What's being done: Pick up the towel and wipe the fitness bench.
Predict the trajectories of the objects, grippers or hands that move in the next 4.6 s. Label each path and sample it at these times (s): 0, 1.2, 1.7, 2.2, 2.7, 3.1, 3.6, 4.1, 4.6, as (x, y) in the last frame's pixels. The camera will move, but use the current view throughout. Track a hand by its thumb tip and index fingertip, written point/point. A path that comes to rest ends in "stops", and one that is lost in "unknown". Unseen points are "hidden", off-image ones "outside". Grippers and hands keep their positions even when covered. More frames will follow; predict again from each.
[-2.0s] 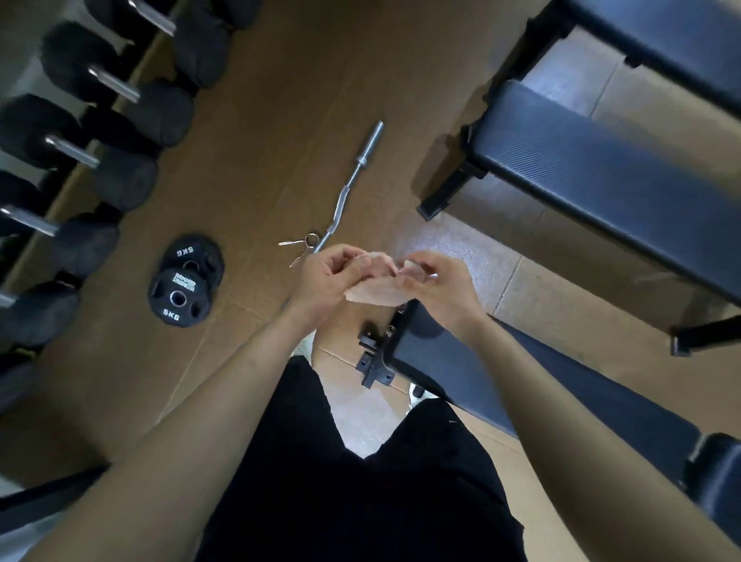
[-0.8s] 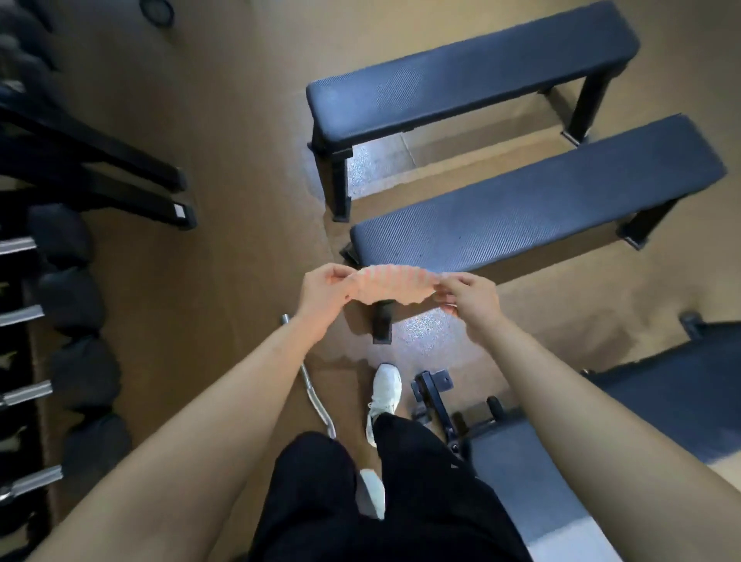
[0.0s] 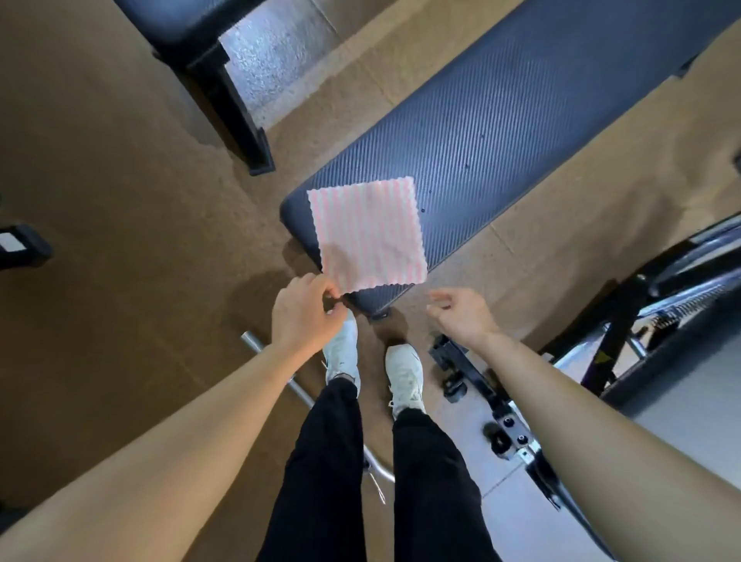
pink and white striped towel: (367, 234) (356, 197) (407, 214) (428, 160) (468, 159) (482, 176) (503, 97) (530, 122) (533, 58)
left hand: (338, 306)/(333, 300) (388, 213)/(385, 166) (452, 239)/(451, 198) (467, 175)/(461, 137) (512, 176)/(503, 140) (517, 201)/(530, 165) (552, 105)/(541, 66) (565, 141)/(575, 102) (583, 62)/(567, 24)
right hand: (427, 309)/(428, 297) (452, 227)/(491, 188) (473, 226)/(492, 188) (522, 176)/(567, 133) (530, 188)/(559, 137) (569, 153)/(578, 129) (588, 126)/(634, 76) stops

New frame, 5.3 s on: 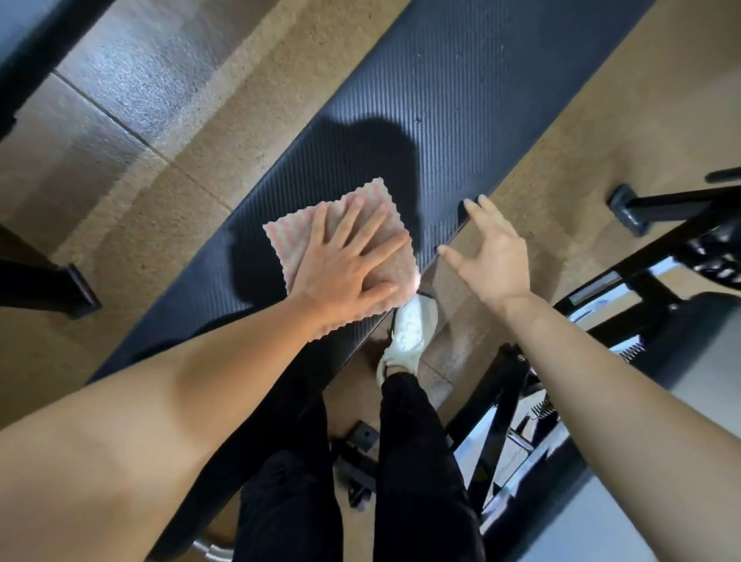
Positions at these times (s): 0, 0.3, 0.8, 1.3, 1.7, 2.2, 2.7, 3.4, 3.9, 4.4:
pink and white striped towel: (343, 257) (326, 181) (390, 202) (410, 144) (416, 92) (472, 122) outside (537, 51) outside outside
left hand: (397, 285)/(402, 230) (374, 174)/(355, 120) (451, 219)/(437, 165) (458, 153)/(444, 103) (469, 83)/(440, 29) (519, 145)/(515, 94) outside (587, 84)/(593, 37) outside (671, 1)/outside
right hand: (442, 247)/(470, 200) (454, 213)/(495, 167) (476, 210)/(490, 175) (543, 107)/(577, 70) (550, 88)/(596, 42) (557, 87)/(594, 42) (577, 85)/(596, 38) outside (666, 2)/outside outside

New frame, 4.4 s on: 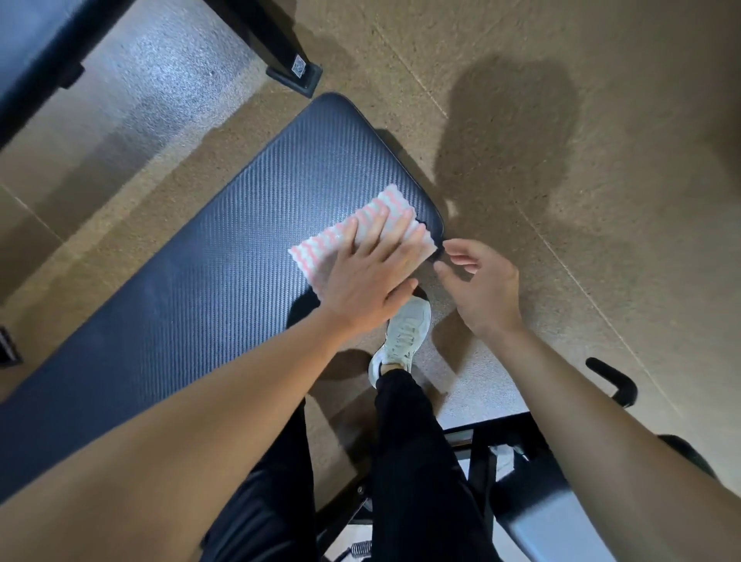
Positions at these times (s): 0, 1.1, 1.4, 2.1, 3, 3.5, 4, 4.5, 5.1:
pink and white striped towel: (364, 249) (377, 173) (408, 104) (363, 108) (255, 163) (200, 212) (119, 291) (25, 368) outside
left hand: (411, 278)/(416, 226) (329, 291)/(272, 237) (332, 302)/(274, 245) (338, 293)/(273, 241) (306, 277)/(266, 241) (198, 342)/(161, 332) (103, 420)/(57, 434) (99, 452)/(42, 456) (42, 481)/(34, 471)
right hand: (438, 264)/(443, 245) (352, 157)/(363, 117) (407, 81)/(401, 89) (367, 124)/(358, 133) (263, 172)/(251, 170) (210, 240)/(196, 217) (129, 330)/(127, 297) (50, 425)/(35, 364) (31, 440)/outside

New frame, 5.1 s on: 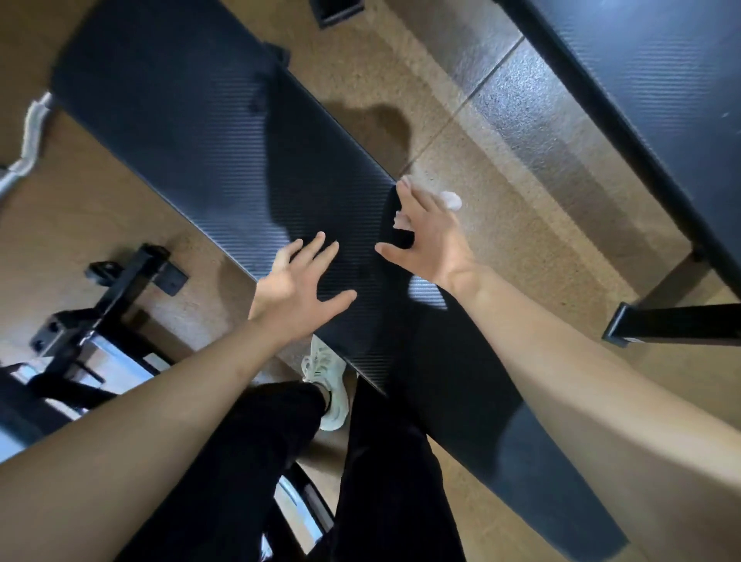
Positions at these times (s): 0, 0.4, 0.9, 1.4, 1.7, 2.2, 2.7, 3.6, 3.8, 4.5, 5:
pink and white striped towel: (421, 203) (369, 148) (283, 67) outside outside outside outside (59, 105) (82, 129) (180, 219) (269, 300)
left hand: (357, 286)/(335, 236) (259, 181)/(228, 142) (210, 161)/(155, 85) (167, 146)/(143, 98) (130, 131)/(129, 106) (49, 8)/outside (102, 10)/outside (51, 102)/(77, 123) (70, 129)/(108, 149) (170, 211)/(212, 240) (266, 296)/(297, 312)
right hand: (380, 244)/(404, 181) (323, 188)/(345, 124) (235, 112)/(257, 49) (147, 26)/outside (110, 27)/outside (103, 49)/(89, 20) (169, 87)/(171, 7) (173, 88)/(169, 12) (181, 112)/(176, 49) (299, 254)/(320, 202) (387, 298)/(405, 256)

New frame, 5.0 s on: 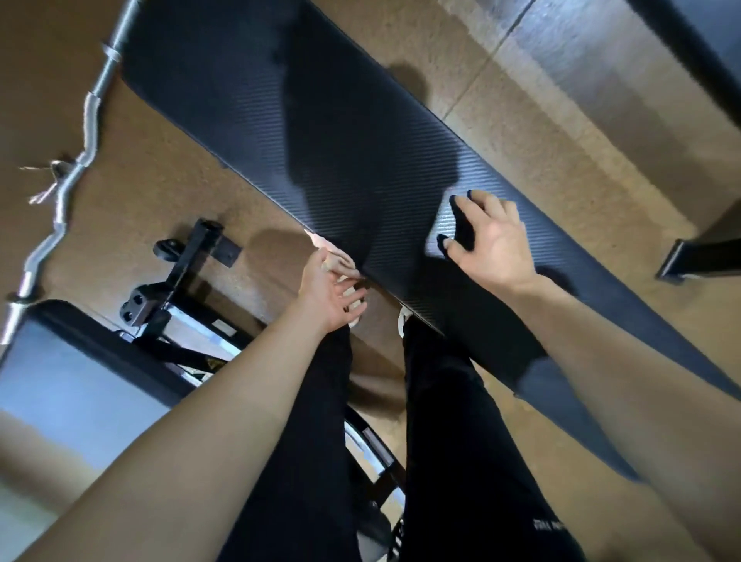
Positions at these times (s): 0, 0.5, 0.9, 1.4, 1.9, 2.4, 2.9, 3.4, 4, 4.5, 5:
pink and white striped towel: (333, 255) (398, 305) (449, 346) (477, 368) (483, 372) (522, 407) (568, 443) (632, 493) (736, 489) outside outside
left hand: (332, 251)/(359, 265) (395, 294)/(423, 318) (447, 331)/(461, 354) (478, 348)/(484, 377) (497, 360)/(485, 353) (503, 408)/(515, 361) (542, 442)/(552, 396) (572, 442)/(563, 401) (662, 469)/(669, 423) (711, 460)/(690, 427) outside
right hand: (446, 243)/(460, 201) (506, 335)/(559, 311) (527, 370)/(553, 348) (498, 383)/(469, 378) (495, 387)/(478, 372) (546, 427)/(532, 412) (595, 477)/(584, 449) (673, 519)/(649, 491) outside outside outside

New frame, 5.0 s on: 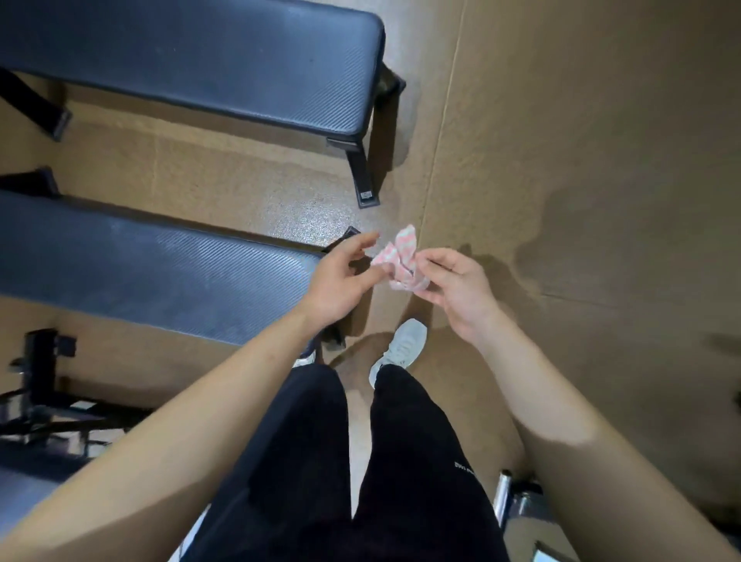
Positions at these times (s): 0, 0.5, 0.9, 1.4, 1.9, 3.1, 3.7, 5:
pink and white striped towel: (401, 261) (439, 175) outside outside outside (329, 93) (310, 79) (256, 31)
left hand: (389, 269)/(380, 241) (397, 160)/(396, 178) outside outside (267, 10)/(274, 16) (348, 43)/(317, 59) (316, 21)/(286, 53) outside/(233, 14)
right hand: (418, 266)/(414, 260) (469, 195)/(473, 151) (367, 37)/(359, 23) outside outside (288, 18)/(253, 7) (279, 13)/(249, 16) outside

